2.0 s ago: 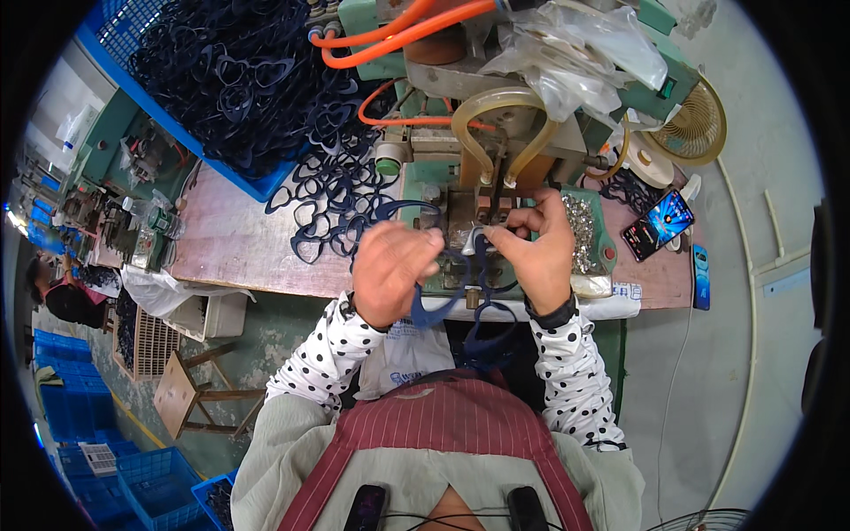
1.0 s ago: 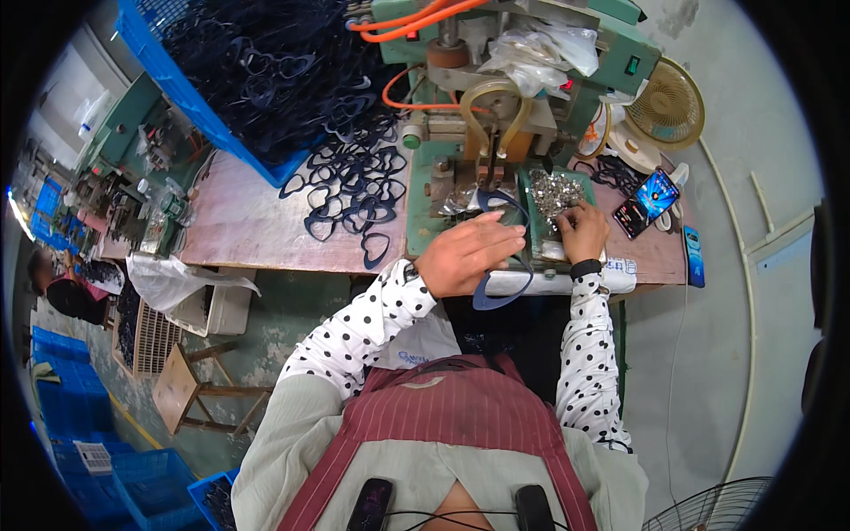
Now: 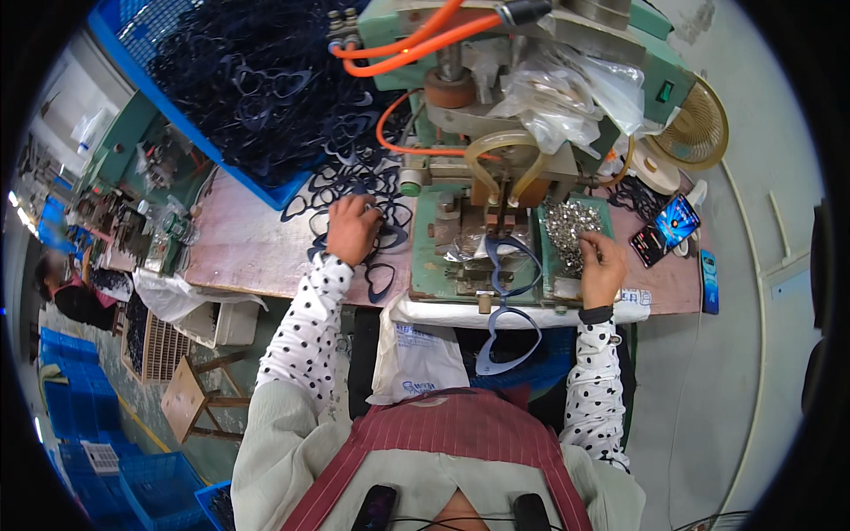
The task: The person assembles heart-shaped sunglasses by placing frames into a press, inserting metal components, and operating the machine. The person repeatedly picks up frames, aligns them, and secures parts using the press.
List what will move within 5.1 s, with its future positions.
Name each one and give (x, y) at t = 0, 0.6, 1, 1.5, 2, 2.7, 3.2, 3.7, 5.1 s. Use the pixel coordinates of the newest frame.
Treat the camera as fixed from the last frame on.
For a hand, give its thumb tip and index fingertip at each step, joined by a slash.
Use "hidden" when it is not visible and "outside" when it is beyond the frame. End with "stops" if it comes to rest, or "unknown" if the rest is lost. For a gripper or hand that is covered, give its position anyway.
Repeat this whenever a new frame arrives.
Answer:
navy heart-shaped sunglasses frame: (368, 223) (427, 268) (416, 238) (513, 305) (510, 299) (509, 303) (509, 303) (502, 303) hidden
navy heart-shaped sunglasses frame: hidden hidden hidden hidden hidden hidden (366, 224) (385, 238) (507, 302)
left hand: (376, 222)/(377, 215) (438, 272)/(447, 251) (435, 236)/(437, 211) (508, 322)/(529, 301) (504, 309)/(531, 295) (366, 241)/(355, 260) (374, 230)/(369, 232) (395, 232)/(390, 224) (375, 309)/(375, 290)
right hand: (583, 242)/(584, 237) (501, 239)/(524, 212) (496, 236)/(527, 203) (575, 221)/(593, 200) (583, 246)/(590, 245) (594, 246)/(595, 241) (557, 238)/(555, 226) (505, 240)/(525, 213) (586, 236)/(590, 234)

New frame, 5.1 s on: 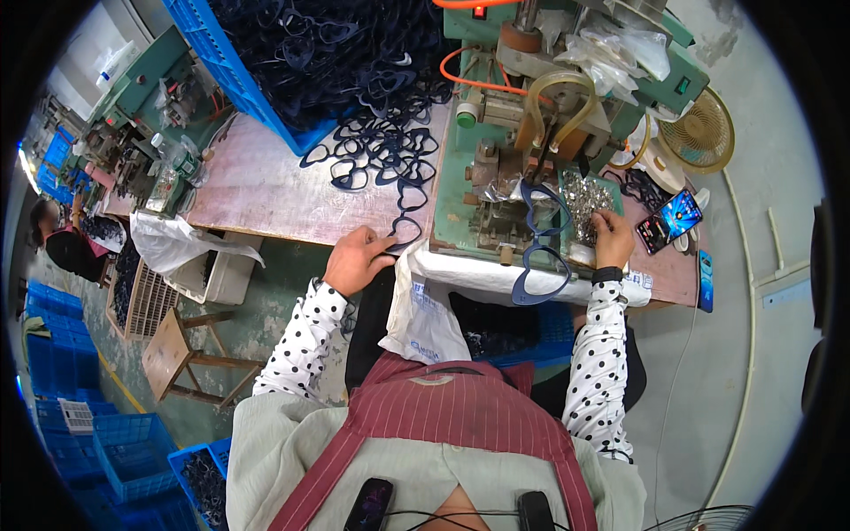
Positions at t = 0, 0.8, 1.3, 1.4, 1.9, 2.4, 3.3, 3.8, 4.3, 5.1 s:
navy heart-shaped sunglasses frame: (408, 219) (416, 196) (444, 200) (495, 235) (533, 258) (533, 258) (533, 258) hidden hidden hidden
navy heart-shaped sunglasses frame: hidden hidden hidden hidden hidden hidden (418, 214) (506, 297) (518, 281) (506, 275)
left hand: (389, 260)/(392, 240) (419, 186)/(408, 194) (467, 202)/(470, 186) (502, 242)/(512, 220) (537, 272)/(554, 246) (446, 180)/(453, 165) (442, 194)/(450, 173) (526, 273)/(551, 257) (529, 261)/(555, 257) (396, 161)/(389, 152)
right hand: (597, 215)/(600, 214) (567, 204)/(567, 194) (529, 187)/(550, 167) (530, 188)/(553, 166) (589, 228)/(599, 216) (601, 219)/(602, 218) (575, 202)/(576, 191) (532, 187)/(553, 167) (603, 231)/(613, 221) (601, 220)/(600, 219)

